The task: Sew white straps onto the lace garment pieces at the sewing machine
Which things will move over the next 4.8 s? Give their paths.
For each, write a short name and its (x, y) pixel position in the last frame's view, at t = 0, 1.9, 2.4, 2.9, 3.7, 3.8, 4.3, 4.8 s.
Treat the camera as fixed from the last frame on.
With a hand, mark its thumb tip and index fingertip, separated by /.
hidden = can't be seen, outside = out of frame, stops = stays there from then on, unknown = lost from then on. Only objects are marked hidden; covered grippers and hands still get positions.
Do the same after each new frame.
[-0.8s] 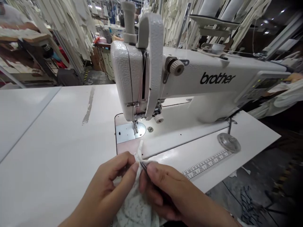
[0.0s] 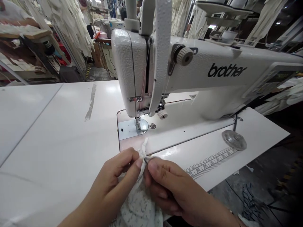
red and black thread snips: (147, 162) (193, 123) stops
white lace garment piece with strap: (138, 205) (139, 154) (185, 182) (120, 174) (128, 152) (134, 155) (134, 154) (137, 159)
right hand: (150, 160)/(150, 184) (140, 167)/(129, 143) (224, 170)/(217, 189) (149, 153)/(160, 162) (141, 142)/(133, 142) (142, 143)/(138, 144) (143, 144)/(137, 140) (143, 143)/(140, 142)

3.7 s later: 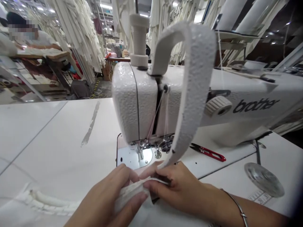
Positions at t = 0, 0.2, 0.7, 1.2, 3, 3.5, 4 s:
white lace garment piece with strap: (127, 199) (135, 204) (135, 205) (139, 213) hidden hidden (135, 198)
left hand: (141, 192)/(141, 183) (138, 189)/(145, 180) (142, 183)/(144, 185) (141, 184)/(144, 184) unknown
right hand: (144, 184)/(134, 184) (146, 185)/(141, 185) (147, 188)/(140, 179) (147, 187)/(143, 183) unknown

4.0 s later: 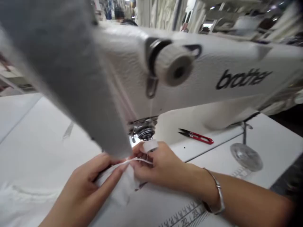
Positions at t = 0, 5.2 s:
white lace garment piece with strap: (118, 188) (124, 172)
left hand: (124, 169)/(123, 162) (123, 147)/(126, 150)

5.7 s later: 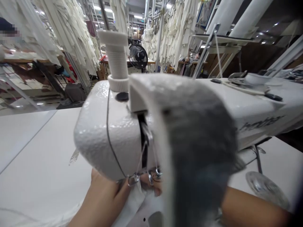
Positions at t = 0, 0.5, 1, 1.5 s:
white lace garment piece with strap: (135, 203) (125, 206) outside hidden
left hand: (130, 173)/(133, 179) (125, 194)/(126, 179) (118, 204)/(135, 195) (107, 206)/(127, 194)
right hand: (139, 177)/(134, 171) (162, 179)/(151, 177) (148, 199)/(146, 205) (145, 211)/(138, 209)

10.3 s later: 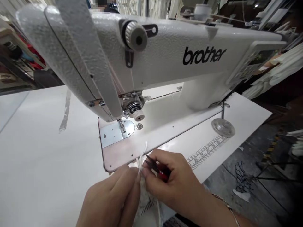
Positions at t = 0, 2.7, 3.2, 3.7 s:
red and black thread snips: (158, 170) (150, 179) (143, 169) (160, 167)
white lace garment piece with strap: (146, 203) (138, 197) (145, 207) (146, 205)
right hand: (143, 173)/(151, 181) (150, 162)/(148, 203) (146, 158)/(149, 197) (145, 173)/(146, 172)

